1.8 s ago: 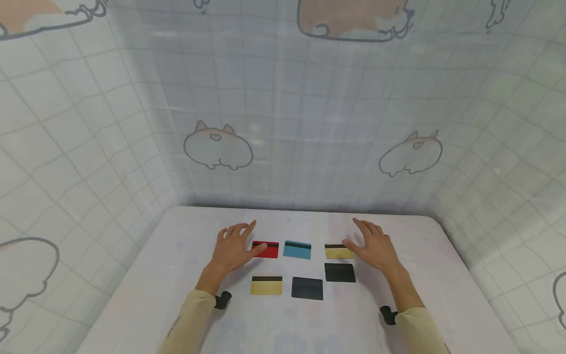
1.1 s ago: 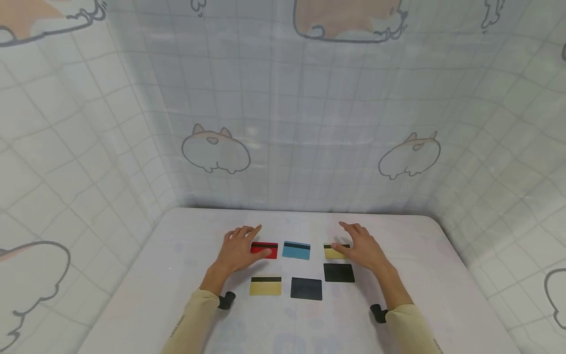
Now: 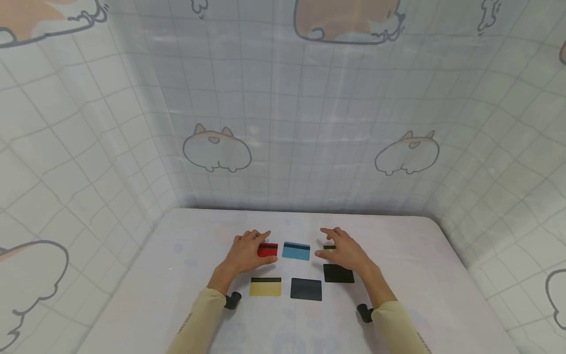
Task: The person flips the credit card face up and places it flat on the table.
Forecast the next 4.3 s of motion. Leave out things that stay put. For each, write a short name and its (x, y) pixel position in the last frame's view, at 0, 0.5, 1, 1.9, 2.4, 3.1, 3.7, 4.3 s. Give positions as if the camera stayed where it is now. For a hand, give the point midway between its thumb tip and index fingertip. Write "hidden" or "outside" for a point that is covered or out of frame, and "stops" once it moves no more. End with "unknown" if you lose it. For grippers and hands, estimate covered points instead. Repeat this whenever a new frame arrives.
left hand: (265, 248) (267, 247) (271, 245) (278, 247) (279, 251) (279, 256) (284, 253) (284, 253)
right hand: (311, 243) (307, 243) (302, 245) (300, 252) (300, 254) (300, 256) (301, 255) (303, 251)

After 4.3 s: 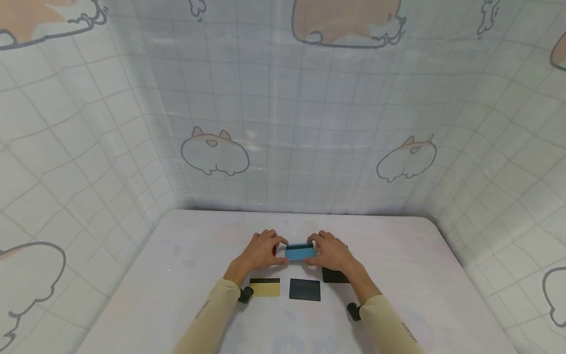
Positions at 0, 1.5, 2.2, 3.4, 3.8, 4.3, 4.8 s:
right hand: (299, 255) (290, 247) (289, 248) (286, 249) (287, 250) stops

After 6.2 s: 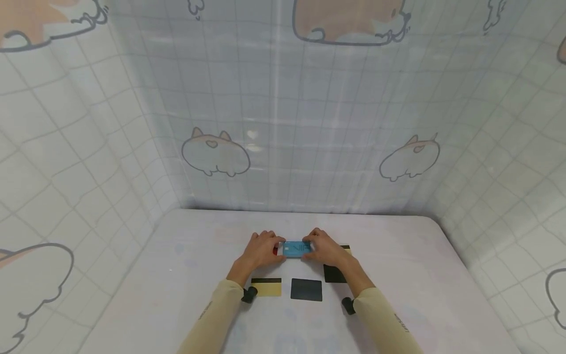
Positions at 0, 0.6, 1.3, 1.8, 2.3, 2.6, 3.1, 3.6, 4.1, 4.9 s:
left hand: (277, 252) (278, 256) (277, 258) (276, 252) (278, 250) (276, 256) (273, 264) (279, 276) (286, 295) (287, 293)
right hand: (294, 252) (295, 257) (295, 259) (303, 247) (308, 247) (313, 253) (314, 265) (312, 284) (311, 300) (311, 299)

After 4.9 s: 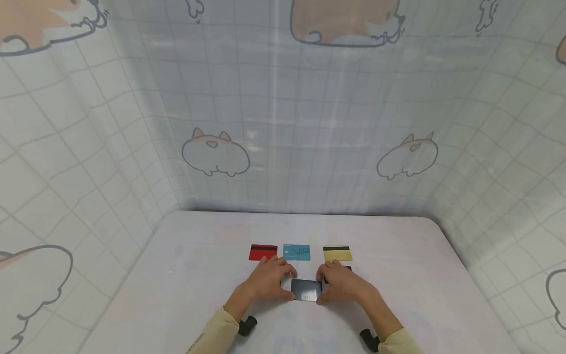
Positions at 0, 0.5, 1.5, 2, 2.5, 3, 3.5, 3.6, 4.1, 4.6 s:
black VIP credit card: (306, 290) (308, 286) (308, 284) (305, 277) (305, 277) (306, 274) (311, 274) stops
left hand: (287, 290) (289, 289) (287, 289) (286, 289) (291, 291) (294, 287) (293, 281) (292, 279) stops
right hand: (311, 296) (312, 292) (311, 289) (304, 278) (299, 280) stops

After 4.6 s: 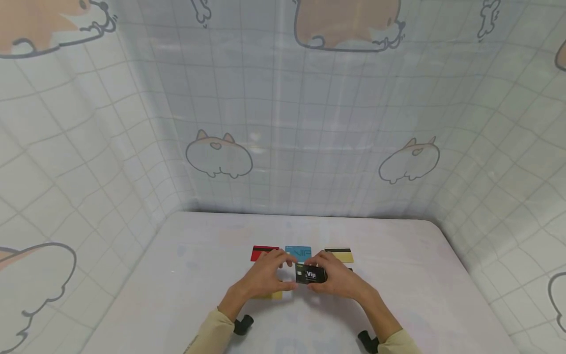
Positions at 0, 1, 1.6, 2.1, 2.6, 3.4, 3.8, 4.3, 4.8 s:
black VIP credit card: (310, 273) (306, 278) (305, 280) (305, 282) (304, 287) (303, 289) stops
left hand: (290, 277) (286, 283) (284, 285) (285, 287) (283, 292) stops
right hand: (299, 279) (301, 284) (300, 286) (300, 289) (298, 292) (301, 294) stops

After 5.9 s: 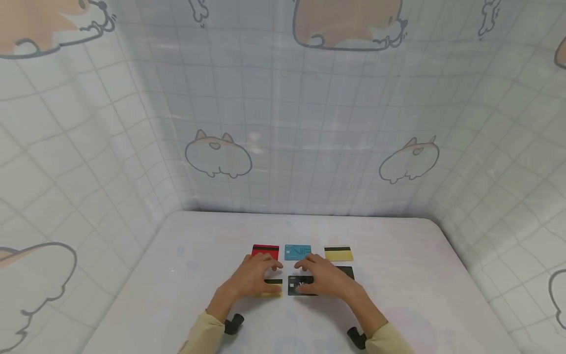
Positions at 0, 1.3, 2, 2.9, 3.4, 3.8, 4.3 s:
gold card with black stripe: (270, 288) (270, 288) (267, 294) (267, 293) (269, 287) (272, 282) (272, 276)
left hand: (274, 282) (248, 293) (247, 299) (248, 297) (250, 291) (252, 286) (253, 282)
right hand: (288, 282) (271, 291) (271, 297) (273, 297) (271, 294) (274, 288) (275, 279)

